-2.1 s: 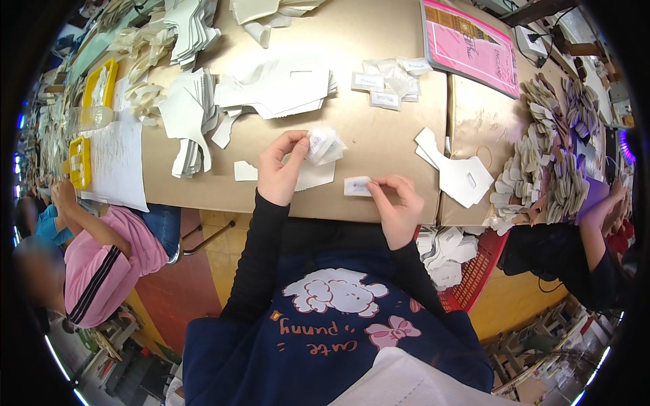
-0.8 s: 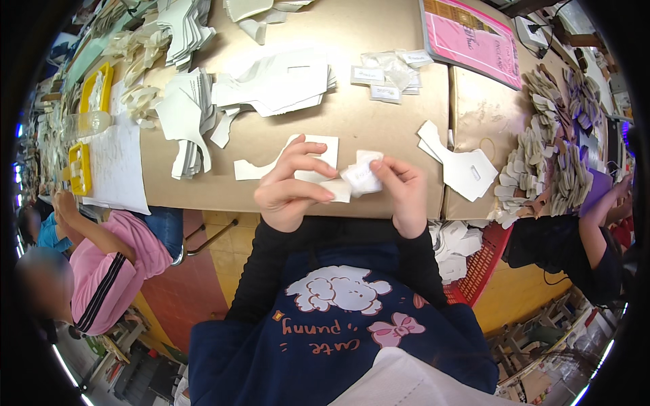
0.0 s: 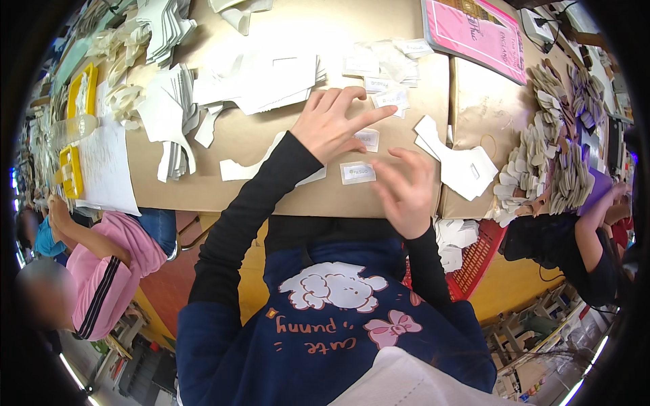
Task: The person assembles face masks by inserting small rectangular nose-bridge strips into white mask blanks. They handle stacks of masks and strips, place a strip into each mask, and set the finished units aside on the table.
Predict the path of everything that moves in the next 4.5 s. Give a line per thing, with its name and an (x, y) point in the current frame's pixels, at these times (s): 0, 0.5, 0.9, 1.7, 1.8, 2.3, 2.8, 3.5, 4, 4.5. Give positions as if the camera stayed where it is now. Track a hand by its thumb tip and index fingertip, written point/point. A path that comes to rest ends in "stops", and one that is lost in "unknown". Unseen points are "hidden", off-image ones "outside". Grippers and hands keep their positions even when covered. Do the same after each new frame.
left hand: (360, 140)/(390, 108) (341, 190)/(350, 176) (341, 188)/(342, 181) (341, 173)/(336, 149) (342, 172)/(340, 152) (342, 182)/(339, 171) (334, 175)/(312, 148) (336, 176)/(305, 129) (336, 175)/(324, 136) (334, 187)/(344, 171)
right hand: (377, 181)/(378, 156) (368, 188)/(370, 161) (366, 200)/(366, 175) (374, 183)/(381, 164) (374, 180)/(381, 165) (368, 188)/(368, 185) (365, 188)/(364, 185) (356, 188)/(356, 190) (366, 176)/(369, 173) (362, 188)/(362, 162)

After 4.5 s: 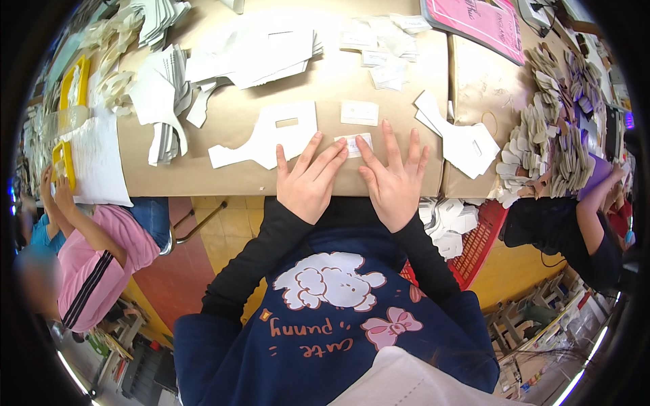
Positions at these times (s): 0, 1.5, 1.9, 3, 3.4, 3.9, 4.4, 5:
white blank with rectangular slot: (279, 133) (348, 162) stops
left hand: (332, 166)/(342, 149) (333, 156)/(328, 148) (333, 156)/(329, 147) (335, 156)/(330, 146) (335, 156)/(331, 146) (335, 154)/(333, 145) (332, 154)/(331, 144) (342, 157)/(337, 145)
right hand: (361, 167)/(361, 139) (378, 150)/(377, 140) (376, 153)/(376, 143) (376, 152)/(376, 142) (376, 152)/(374, 143) (375, 152)/(373, 143) (378, 150)/(374, 140) (365, 156)/(362, 146)

